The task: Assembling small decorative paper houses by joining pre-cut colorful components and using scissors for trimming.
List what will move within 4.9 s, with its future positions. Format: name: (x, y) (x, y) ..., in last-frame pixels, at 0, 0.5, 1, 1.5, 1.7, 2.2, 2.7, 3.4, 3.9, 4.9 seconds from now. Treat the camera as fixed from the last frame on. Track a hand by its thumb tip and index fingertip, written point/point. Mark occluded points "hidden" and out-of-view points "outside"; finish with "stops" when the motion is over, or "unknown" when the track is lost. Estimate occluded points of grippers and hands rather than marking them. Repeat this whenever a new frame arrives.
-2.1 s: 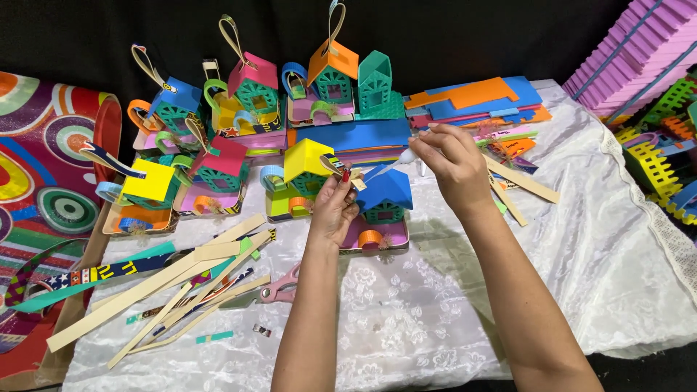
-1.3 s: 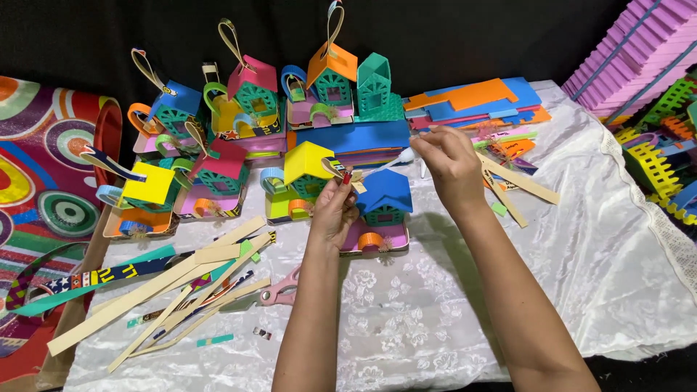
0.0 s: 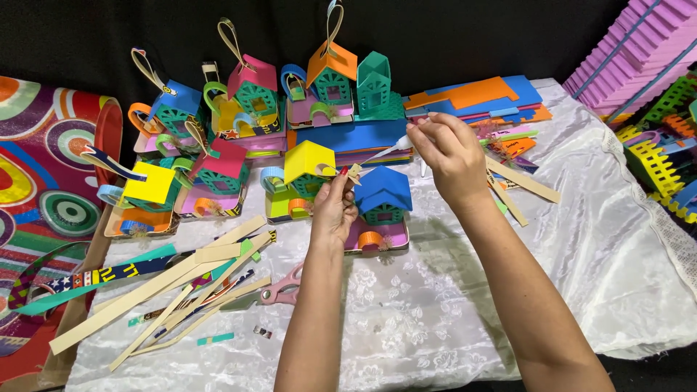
small glue bottle with long nozzle: (408, 140) (409, 141) (436, 153) (441, 177) (439, 178) (435, 181) (437, 183) hidden hidden hidden
beige loop with yellow-black pattern: (339, 172) (339, 171) (343, 165) (380, 151) (383, 154) (390, 156) (388, 155) (390, 157) stops
left hand: (347, 173)/(345, 182) (347, 174)/(345, 182) (353, 165)/(341, 166) (379, 178)/(374, 157) (380, 178)/(378, 158) (382, 178)/(383, 158) stops
right hand: (415, 130)/(410, 130) (414, 129)/(408, 130) (431, 160)/(436, 144) (432, 183)/(439, 173) (430, 184)/(438, 174) (426, 191)/(433, 180) (433, 196)/(438, 181) (394, 185)/(392, 172) (388, 181)/(390, 173) (387, 184)/(390, 176)

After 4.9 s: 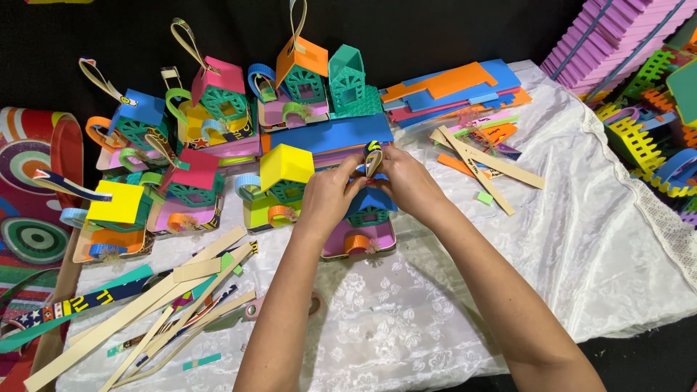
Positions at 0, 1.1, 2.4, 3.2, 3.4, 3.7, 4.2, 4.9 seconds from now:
beige loop with yellow-black pattern: (374, 160) (370, 162) (370, 165) (366, 162) (373, 161) (377, 159) (347, 166) (349, 167)
left hand: (364, 181)/(364, 162) (362, 182)/(362, 165) (349, 202)/(361, 188) (353, 201)/(361, 192) (351, 198)/(357, 185) (372, 173)/(355, 176) (355, 180)/(349, 183) (352, 178)/(352, 179)
right hand: (369, 186)/(371, 177) (376, 184)/(376, 177) (380, 201)/(375, 194) (380, 188)/(377, 190) (380, 188)/(378, 191) (382, 190)/(381, 192) (387, 189)/(373, 185) (392, 192)/(375, 187)

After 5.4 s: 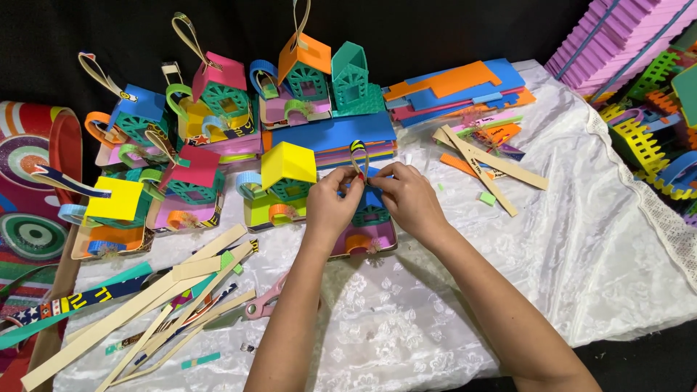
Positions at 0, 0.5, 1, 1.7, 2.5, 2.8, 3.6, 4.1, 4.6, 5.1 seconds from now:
left hand: (358, 180)/(359, 174) (358, 182)/(359, 158) (351, 184)/(348, 164) (358, 204)/(364, 189) (338, 173)/(352, 149) (336, 158)/(344, 151) (356, 201)/(365, 186) (353, 212)/(362, 186) stops
right hand: (386, 188)/(371, 184) (390, 185)/(378, 178) (396, 186)/(383, 175) (387, 186)/(374, 182) (384, 192)/(366, 178) (386, 192)/(368, 177) (390, 191)/(374, 185) (393, 195)/(373, 185) (395, 194)/(375, 183) (397, 192)/(377, 180)

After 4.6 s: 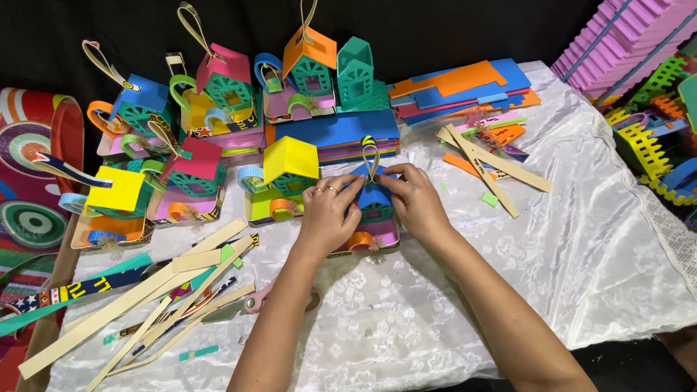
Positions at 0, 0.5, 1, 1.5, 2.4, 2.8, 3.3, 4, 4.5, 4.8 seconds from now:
beige loop with yellow-black pattern: (370, 157) (372, 157) (371, 158) (373, 145) (366, 192) (377, 192) (390, 153) (382, 158) (382, 165) (415, 118)
blue-roofed house on pink base: (371, 209) (371, 209) (371, 209) (380, 201) (346, 249) (348, 251) (366, 211) (373, 208) (372, 218) (363, 189)
left hand: (354, 207)/(364, 180) (351, 207)/(366, 182) (349, 224)/(336, 174) (331, 242)/(297, 175) (312, 239)/(323, 203) (311, 241)/(325, 207) (329, 222)/(321, 202) (324, 243)/(315, 214) (263, 228)/(262, 209) (269, 235)/(272, 231)
right hand: (398, 192)/(378, 180) (400, 190)/(380, 177) (370, 184)/(382, 130) (369, 146)/(364, 129) (391, 221)/(372, 177) (368, 234)/(357, 212) (383, 206)/(382, 164) (390, 214)/(389, 161) (386, 223)/(373, 158) (388, 195)/(392, 112)

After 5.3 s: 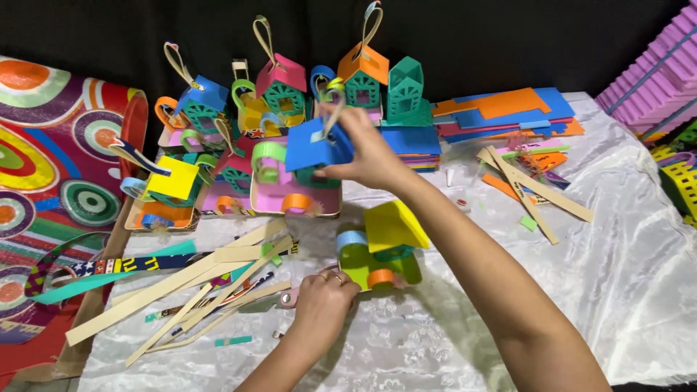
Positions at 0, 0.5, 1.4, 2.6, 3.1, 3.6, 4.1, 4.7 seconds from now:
beige loop with yellow-black pattern: (332, 108) (318, 140) (310, 136) stops
blue-roofed house on pink base: (308, 166) (314, 186) (310, 181) stops
beige strip with navy and yellow print: hidden hidden hidden (383, 193) (371, 184) (381, 186) (388, 189) (377, 182)
left hand: (349, 299)/(349, 300) (299, 240)/(299, 224) (254, 268)/(254, 265) (362, 170)/(377, 143) (359, 176)/(375, 141) (382, 194)/(393, 154) (387, 188)/(391, 159) (380, 188)/(366, 152)
right hand: (316, 176)/(318, 104) (327, 195)/(327, 141) (366, 167)/(360, 143) (405, 200)/(399, 188) (380, 214)/(381, 210) (382, 212)/(389, 207) (393, 202)/(390, 217) (393, 207)/(382, 199)

